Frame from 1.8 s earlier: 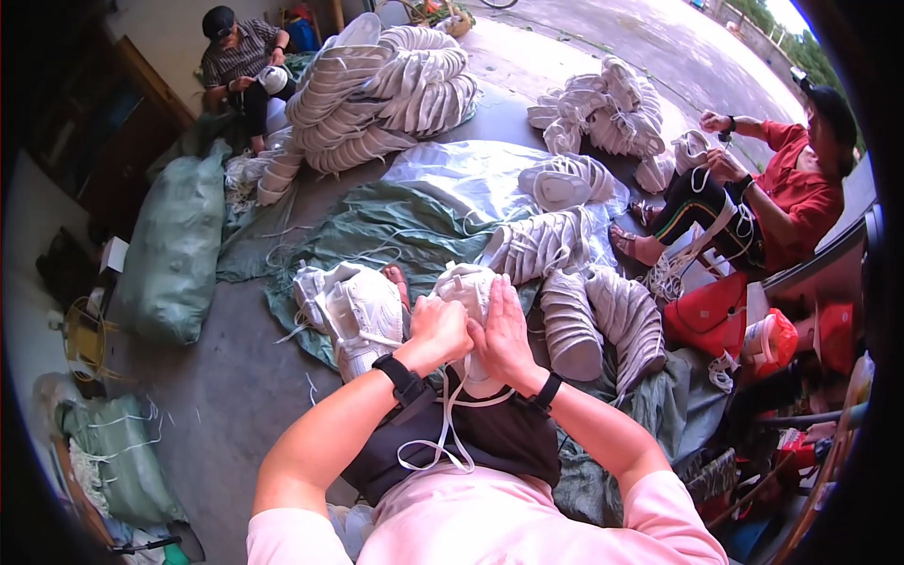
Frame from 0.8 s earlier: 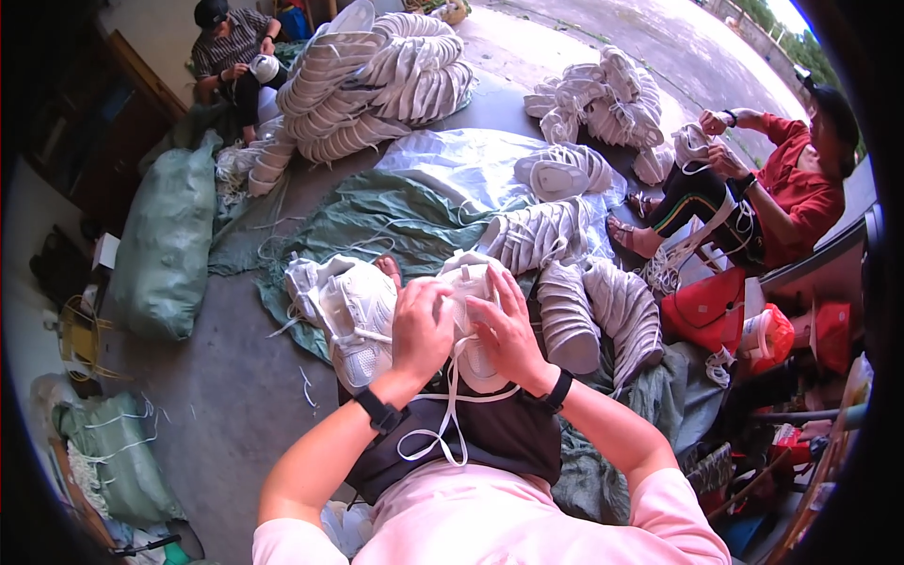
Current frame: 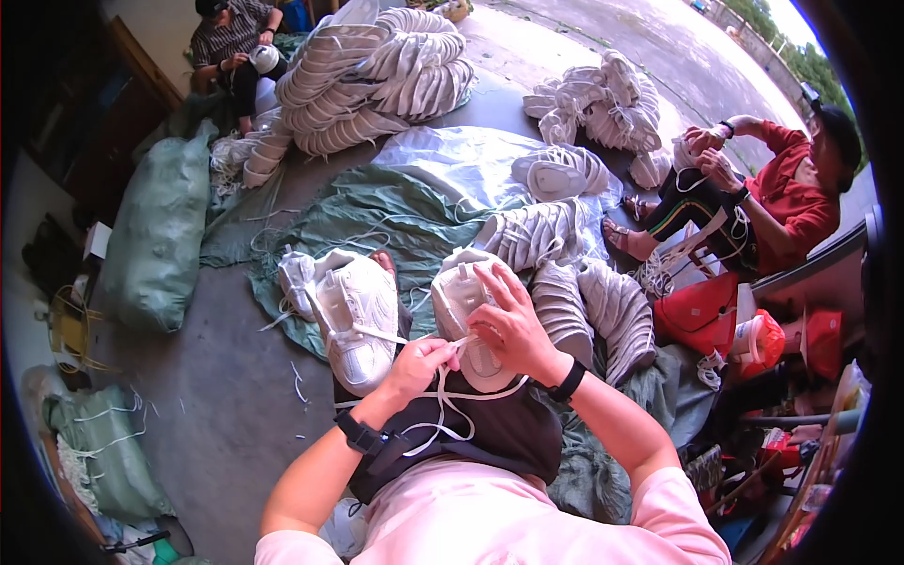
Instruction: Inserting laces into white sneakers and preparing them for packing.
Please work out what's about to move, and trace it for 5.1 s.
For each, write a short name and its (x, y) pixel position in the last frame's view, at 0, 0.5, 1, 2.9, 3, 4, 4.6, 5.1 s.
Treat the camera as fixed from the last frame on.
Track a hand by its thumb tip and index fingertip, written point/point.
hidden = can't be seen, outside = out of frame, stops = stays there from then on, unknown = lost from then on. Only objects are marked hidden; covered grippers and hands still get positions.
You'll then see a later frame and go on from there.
white shoelace: (445, 387) (447, 381) (452, 367) (468, 347) (467, 347) (493, 331) (488, 308) (500, 312)
left hand: (455, 344)/(459, 361) (456, 333)/(469, 358) (459, 334)/(471, 358) (464, 353)/(468, 357) (464, 353)/(468, 357) (482, 373)/(457, 303) (490, 364)/(457, 292) (494, 361)/(456, 284)
right hand: (488, 327)/(482, 319) (486, 329)/(493, 318) (504, 303)/(517, 296) (501, 343)/(506, 331) (501, 346)/(507, 334) (580, 222)/(590, 248) (578, 195)/(559, 207) (589, 189)/(586, 205)

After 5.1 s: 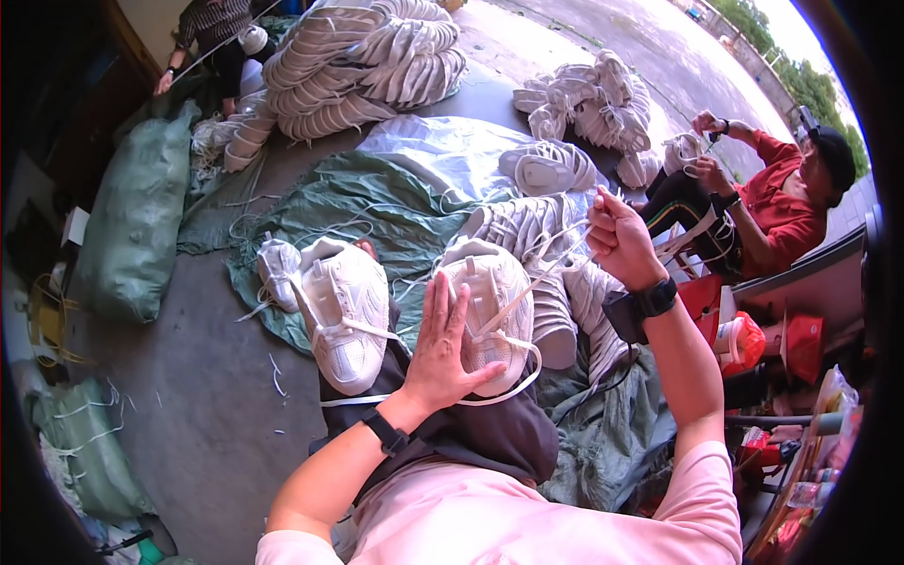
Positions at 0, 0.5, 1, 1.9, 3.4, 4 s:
white shoelace: (511, 311) (524, 321) (550, 366) (554, 364) (541, 375) (527, 375)
left hand: (508, 364)/(471, 281) (493, 337)/(489, 286) (518, 344)/(518, 340) (550, 410)/(563, 383) (568, 560)/(576, 546) outside/(425, 562)
right hand: (608, 185)/(606, 202) (632, 250)/(629, 285) (624, 382)/(644, 398) (597, 389)/(593, 406) (609, 384)/(605, 398) (612, 386)/(610, 399)

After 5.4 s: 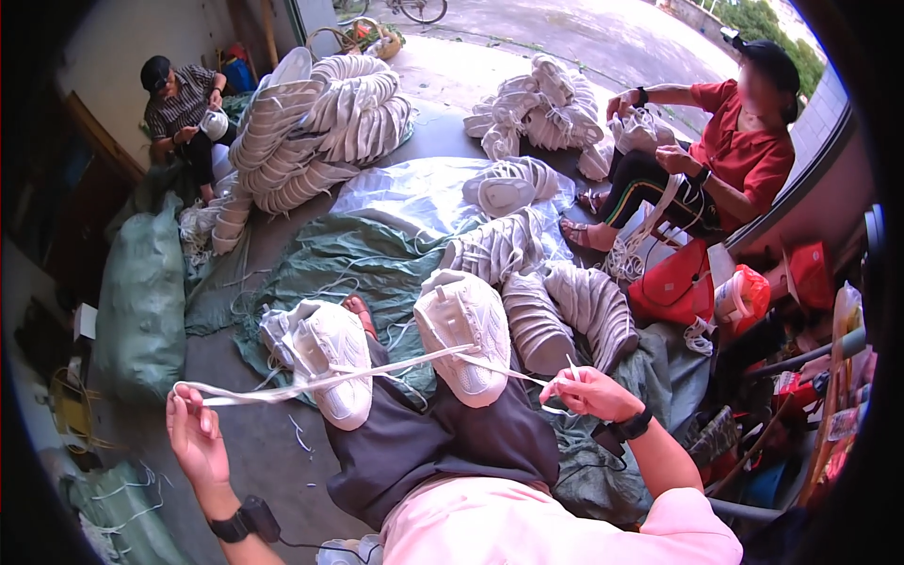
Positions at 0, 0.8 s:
white shoelace: (395, 367) (430, 352)
left hand: (181, 395)/(193, 392) (401, 362)/(397, 342)
right hand: (564, 378)/(564, 392) (532, 421)/(544, 437)

